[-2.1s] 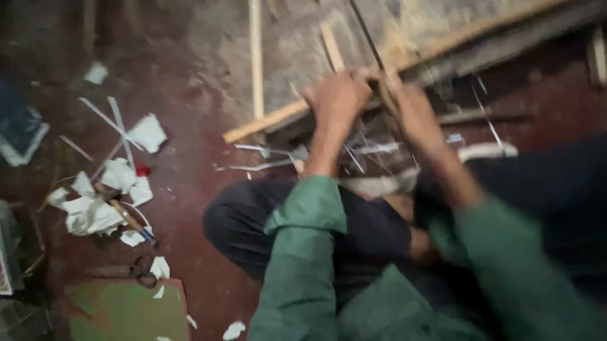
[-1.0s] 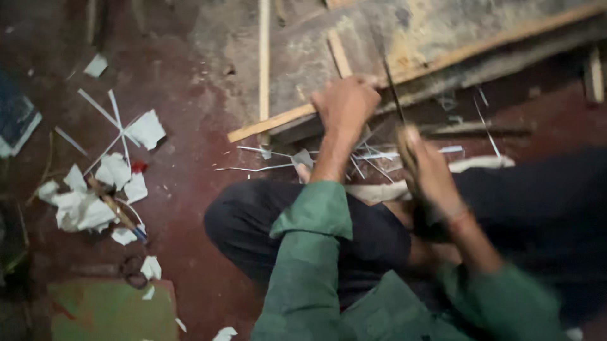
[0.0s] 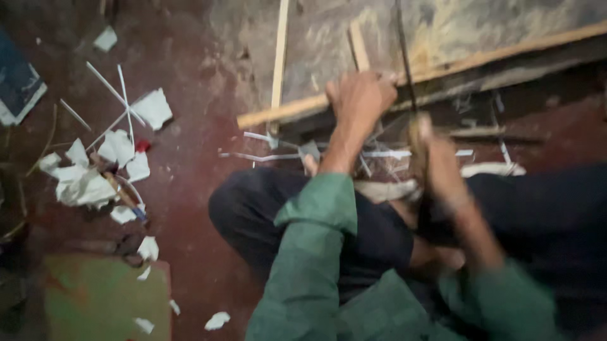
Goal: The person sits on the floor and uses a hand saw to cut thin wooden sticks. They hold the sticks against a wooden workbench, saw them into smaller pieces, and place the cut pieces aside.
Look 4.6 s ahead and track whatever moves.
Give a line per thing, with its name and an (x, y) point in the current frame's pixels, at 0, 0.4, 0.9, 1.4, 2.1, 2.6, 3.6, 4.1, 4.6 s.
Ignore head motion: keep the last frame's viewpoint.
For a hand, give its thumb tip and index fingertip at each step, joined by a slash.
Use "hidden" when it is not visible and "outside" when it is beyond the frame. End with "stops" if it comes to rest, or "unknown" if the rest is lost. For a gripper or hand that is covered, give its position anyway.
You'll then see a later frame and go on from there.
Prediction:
hand saw with wrapped handle: (414, 106) (405, 77) (418, 135) (393, 61) (411, 115) (391, 129) (397, 84) (405, 111) (381, 75)
long wooden stick: (432, 74) (433, 78) (439, 81) (417, 54) (432, 79) (420, 80) (420, 82) (424, 71) (414, 62)
left hand: (374, 79)/(375, 73) (388, 94)/(385, 94) (383, 84)/(385, 77) (382, 86)/(372, 88) (382, 93)/(381, 87) (383, 91)/(378, 86) (379, 100)/(376, 97) (374, 81)/(369, 76) (371, 86)/(363, 83)
right hand: (414, 116)/(411, 102) (425, 110)/(408, 127) (425, 124)/(410, 128) (423, 125)/(407, 136) (426, 140)/(414, 134) (410, 155)/(400, 168) (414, 110)/(403, 128) (418, 126)/(400, 130) (396, 105)/(382, 117)

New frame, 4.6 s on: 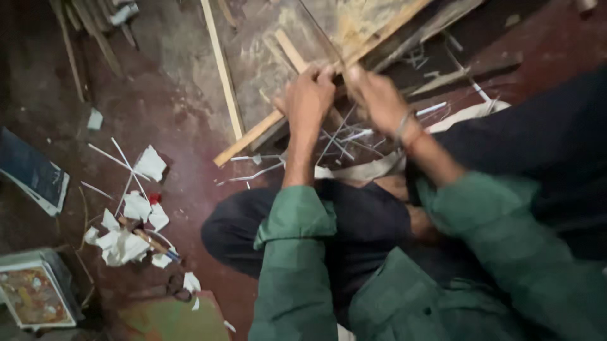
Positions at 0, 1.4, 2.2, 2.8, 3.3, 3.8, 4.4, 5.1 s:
hand saw with wrapped handle: (343, 64) (350, 76) (371, 120) (360, 99) (351, 78) (360, 97) (335, 58) (345, 76)
long wooden stick: (370, 44) (382, 53) (384, 59) (382, 55) (385, 60) (376, 56) (366, 45) (368, 56)
right hand: (365, 90)/(358, 105) (370, 99)/(362, 109) (378, 112)/(365, 109) (380, 113)/(366, 118) (368, 96)/(364, 102) (378, 109)/(364, 109) (362, 90)/(353, 98) (366, 98)/(359, 107)

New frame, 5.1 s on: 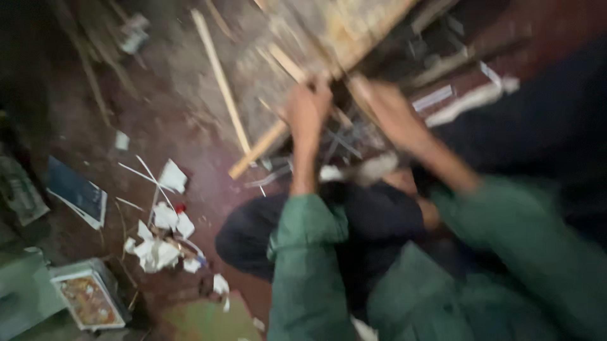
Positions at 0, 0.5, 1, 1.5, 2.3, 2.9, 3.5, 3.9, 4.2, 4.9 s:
hand saw with wrapped handle: (343, 74) (352, 83) (358, 91) (353, 79) (344, 67) (353, 69) (380, 111) (374, 90) (379, 91) (379, 100)
long wooden stick: (365, 49) (382, 58) (378, 50) (376, 53) (377, 48) (381, 51) (382, 54) (380, 61) (379, 52) (385, 55)
left hand: (332, 80)/(324, 84) (332, 82)/(326, 86) (335, 78)/(327, 82) (330, 85)/(327, 88) (343, 86)/(337, 87) (339, 80)/(334, 81) (337, 77)/(333, 74) (337, 77)/(334, 77) (337, 76)/(335, 75) (338, 78)/(334, 69)
right hand: (368, 94)/(362, 102) (369, 97)/(361, 101) (380, 109)/(372, 110) (371, 92)/(364, 99) (374, 95)/(368, 103) (382, 99)/(388, 96) (389, 111)/(394, 87) (391, 103)/(393, 82) (392, 103)/(394, 86) (387, 100)/(389, 91)

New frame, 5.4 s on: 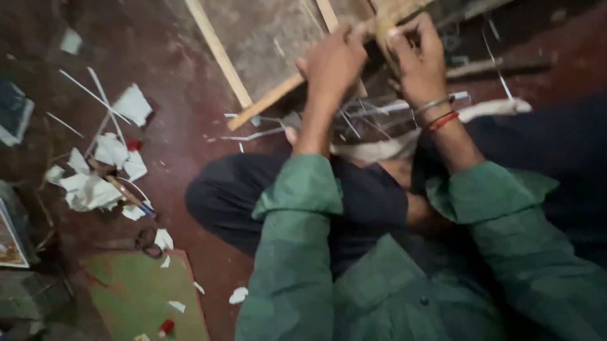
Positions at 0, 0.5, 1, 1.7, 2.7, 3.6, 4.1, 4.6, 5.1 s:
hand saw with wrapped handle: (383, 27) (400, 60) (393, 67) (386, 28) (378, 34) (385, 48) (416, 80) (417, 75) (403, 73)
long wooden stick: (403, 11) (397, 7) (397, 16) (419, 14) (418, 8) (420, 9) (427, 20) (436, 4) (429, 14)
left hand: (365, 35)/(358, 30) (364, 41)/(344, 19) (308, 11)/(308, 35) (321, 20)/(322, 40) (321, 34)/(319, 34) (320, 24)/(321, 35) (337, 38)/(339, 63) (336, 22)/(333, 48) (331, 15)/(329, 39)
right hand: (397, 50)/(401, 49) (423, 75)/(428, 77) (415, 102)/(418, 102) (402, 63)/(406, 66) (410, 69)/(427, 59) (406, 81)/(410, 60) (440, 120)/(444, 119) (440, 121)/(442, 124) (413, 79)/(418, 80)

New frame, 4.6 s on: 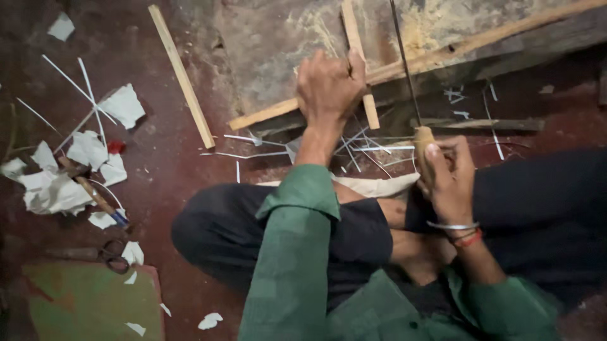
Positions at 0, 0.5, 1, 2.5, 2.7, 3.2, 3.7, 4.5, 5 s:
hand saw with wrapped handle: (417, 114) (412, 108) (405, 59) (415, 80) (414, 97) (458, 116) (499, 89) (508, 84) (512, 92)
long wooden stick: (436, 57) (429, 64) (424, 48) (436, 58) (497, 16) (497, 16) (497, 16) (497, 16) (517, 10)
sawn-off wooden stick piece: hidden hidden hidden hidden (317, 104) (317, 103) (323, 69) outside hidden
left hand: (355, 56)/(346, 78) (350, 50)/(344, 70) (355, 61)/(349, 76) (354, 62)/(350, 79) (346, 51)/(347, 72) (347, 54)/(340, 68) (317, 84)/(311, 67) outside (404, 83)/(401, 70)
right hand: (435, 157)/(436, 160) (422, 114)/(424, 116) (426, 103)/(434, 98) (429, 104)/(429, 106) (429, 107)/(432, 113) (484, 158)/(483, 156) (506, 136)/(499, 134) (509, 134)/(495, 129) (479, 144)/(484, 128)

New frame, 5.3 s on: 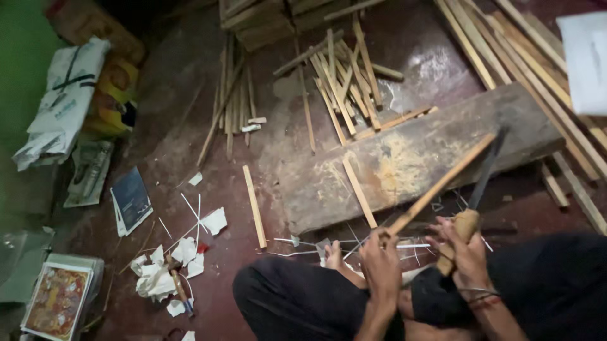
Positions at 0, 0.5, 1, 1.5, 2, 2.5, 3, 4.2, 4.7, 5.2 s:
hand saw with wrapped handle: (475, 199) (475, 224) (483, 248) (487, 261) (470, 260) (497, 243) (494, 227) (472, 201) (483, 231) (492, 230)
long wooden stick: (440, 185) (457, 218) (482, 226) (493, 235) (475, 239) (466, 239) (469, 228) (461, 196) (464, 221) (478, 232)
short wooden stick: (359, 192) (359, 192) (359, 192) (359, 192) (359, 192) (359, 192) (359, 192) (379, 191) (366, 192) (366, 192)
medium-length pale wooden stick: (254, 207) (254, 207) (254, 207) (254, 207) (254, 207) (254, 207) (254, 207) (254, 207) (254, 207) (264, 216)
left hand: (393, 238)/(388, 234) (404, 282)/(400, 276) (388, 282)/(392, 279) (383, 279)/(389, 280) (370, 278)/(391, 284) (371, 284)/(382, 282) (358, 227)/(342, 221) (361, 202)/(365, 193) (310, 188)/(302, 182) (274, 213)/(260, 219)
right hand: (449, 225)/(450, 220) (438, 242)/(429, 235) (442, 254)/(433, 242) (441, 262)/(436, 250) (438, 266)/(432, 252) (445, 253)/(444, 248) (450, 243)/(451, 240) (434, 208)/(443, 201) (458, 224)/(464, 218) (468, 234)/(469, 224)

